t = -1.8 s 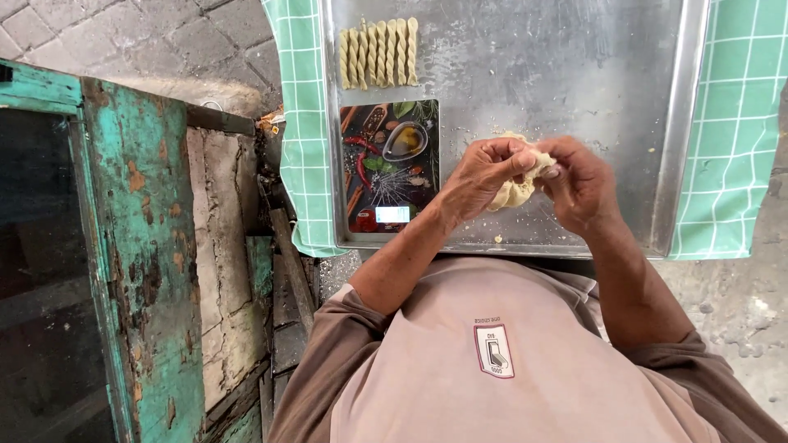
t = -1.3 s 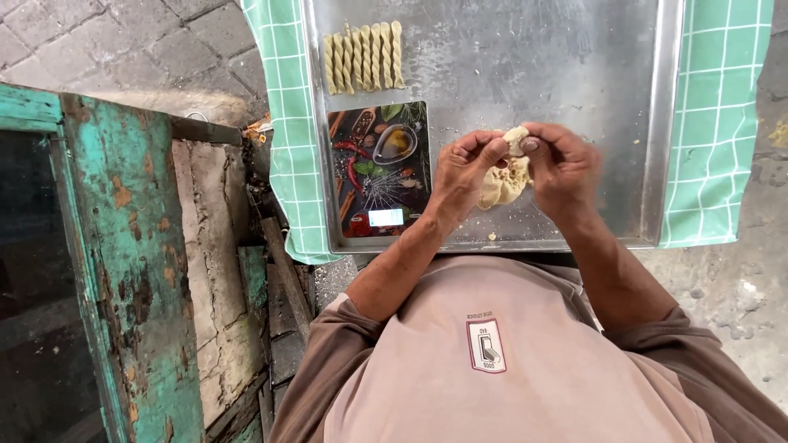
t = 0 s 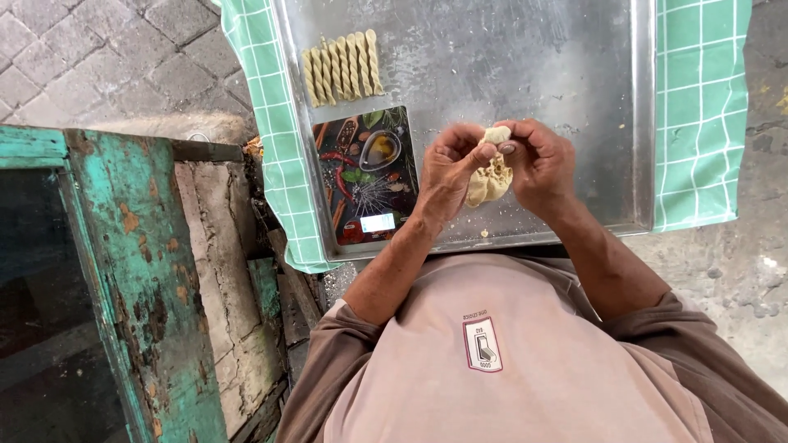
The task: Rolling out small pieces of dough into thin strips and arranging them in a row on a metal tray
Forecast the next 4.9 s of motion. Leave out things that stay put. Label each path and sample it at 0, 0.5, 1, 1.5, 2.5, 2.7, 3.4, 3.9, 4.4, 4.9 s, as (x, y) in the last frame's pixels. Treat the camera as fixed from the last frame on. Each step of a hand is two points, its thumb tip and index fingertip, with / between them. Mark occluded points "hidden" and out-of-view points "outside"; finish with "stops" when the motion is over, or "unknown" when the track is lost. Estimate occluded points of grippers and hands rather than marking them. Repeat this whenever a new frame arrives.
small piece of pale dough: (496, 135) (494, 140) (489, 141) (491, 151) (503, 143) (499, 145) (500, 144) hidden hidden (544, 80)
left hand: (497, 146)/(487, 131) (484, 143)/(493, 129) (490, 144)/(499, 126) (481, 142)/(482, 155) (500, 148)/(499, 146) (492, 142)/(497, 148) (488, 135)/(495, 137) (487, 138)/(481, 98) (472, 164)/(467, 90) (277, 121)/(262, 78)
right hand: (502, 137)/(499, 133) (498, 144)/(499, 135) (503, 134)/(498, 133) (485, 163)/(494, 142) (505, 150)/(508, 137) (519, 150)/(505, 140) (510, 137)/(497, 131) (516, 133)/(514, 115) (544, 99)/(509, 73) (587, 20)/(560, 10)

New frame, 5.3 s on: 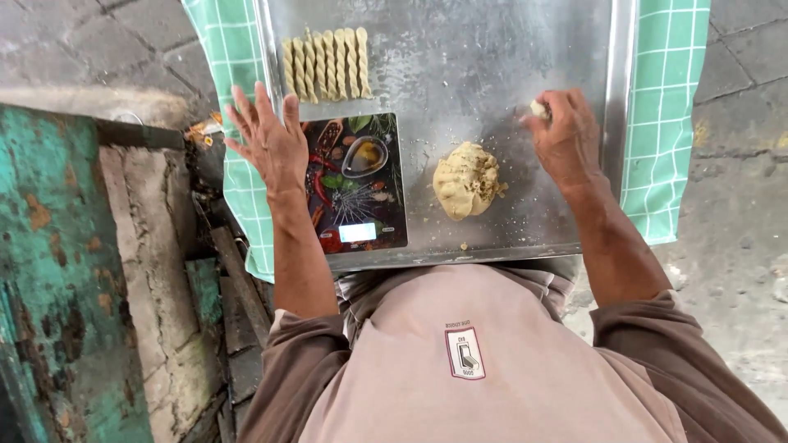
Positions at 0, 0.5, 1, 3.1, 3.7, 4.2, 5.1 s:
small piece of pale dough: (539, 110) hidden hidden hidden hidden hidden (509, 62)
left hand: (291, 100)/(258, 84) (291, 102)/(263, 85) (300, 107)/(268, 92) (306, 109)/(265, 92) (310, 108)/(261, 88) stops
right hand: (526, 116)/(540, 102) (508, 104)/(517, 59) (482, 52)/outside (473, 51)/outside (495, 94)/(508, 52) (490, 84)/(515, 29) (480, 42)/outside

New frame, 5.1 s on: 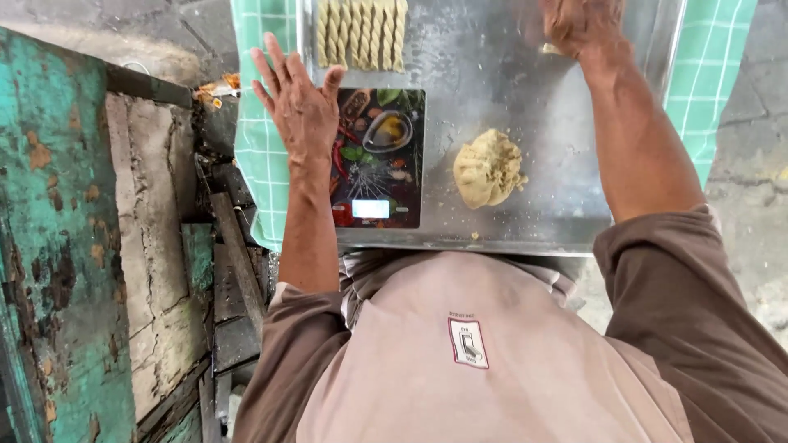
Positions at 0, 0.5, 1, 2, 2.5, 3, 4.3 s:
small piece of pale dough: (553, 49) (546, 127) (549, 40) (548, 36) (568, 125) (571, 71) hidden
right hand: (525, 24)/outside (533, 131)/(555, 89) (549, 33)/(555, 32) outside (531, 153)/(547, 108) (559, 52)/outside unknown

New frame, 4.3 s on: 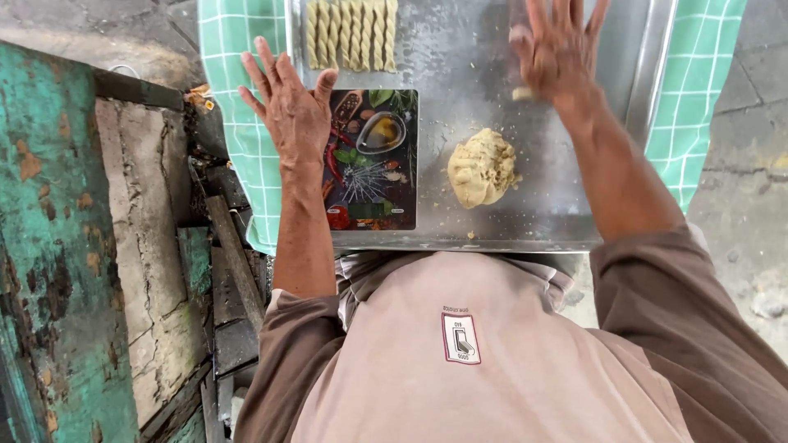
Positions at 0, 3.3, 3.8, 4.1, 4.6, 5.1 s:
small piece of pale dough: hidden (521, 47) (564, 72) (559, 79) (552, 90) (538, 58)

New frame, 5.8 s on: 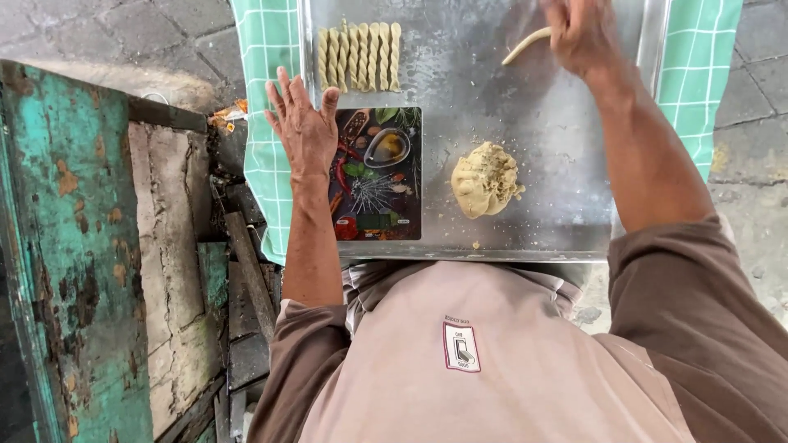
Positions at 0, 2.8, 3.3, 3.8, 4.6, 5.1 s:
small piece of pale dough: (542, 33) (550, 98) (542, 84) (534, 70) (559, 60) (556, 66)
right hand: (558, 2)/(563, 17) (468, 111)/(471, 53) (475, 39)/(464, 25) (512, 31)/(503, 43) (494, 51)/outside unknown

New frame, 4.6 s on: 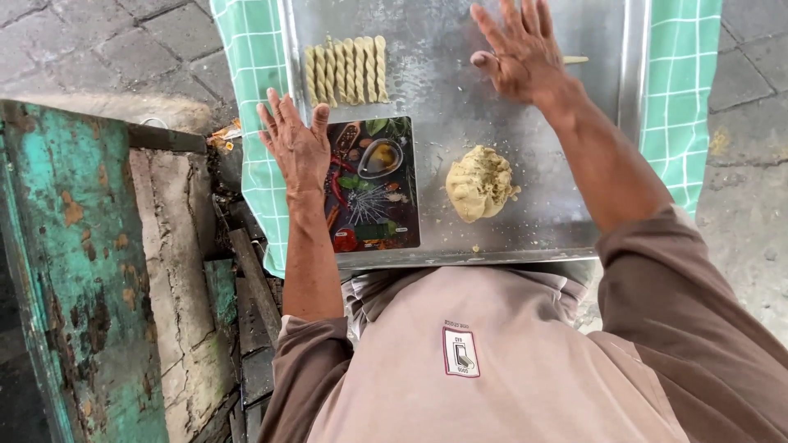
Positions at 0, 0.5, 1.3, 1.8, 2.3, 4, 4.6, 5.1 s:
small piece of pale dough: (542, 62) (540, 67) (537, 75) (541, 72) (538, 70) (540, 38) (540, 75) (534, 39)

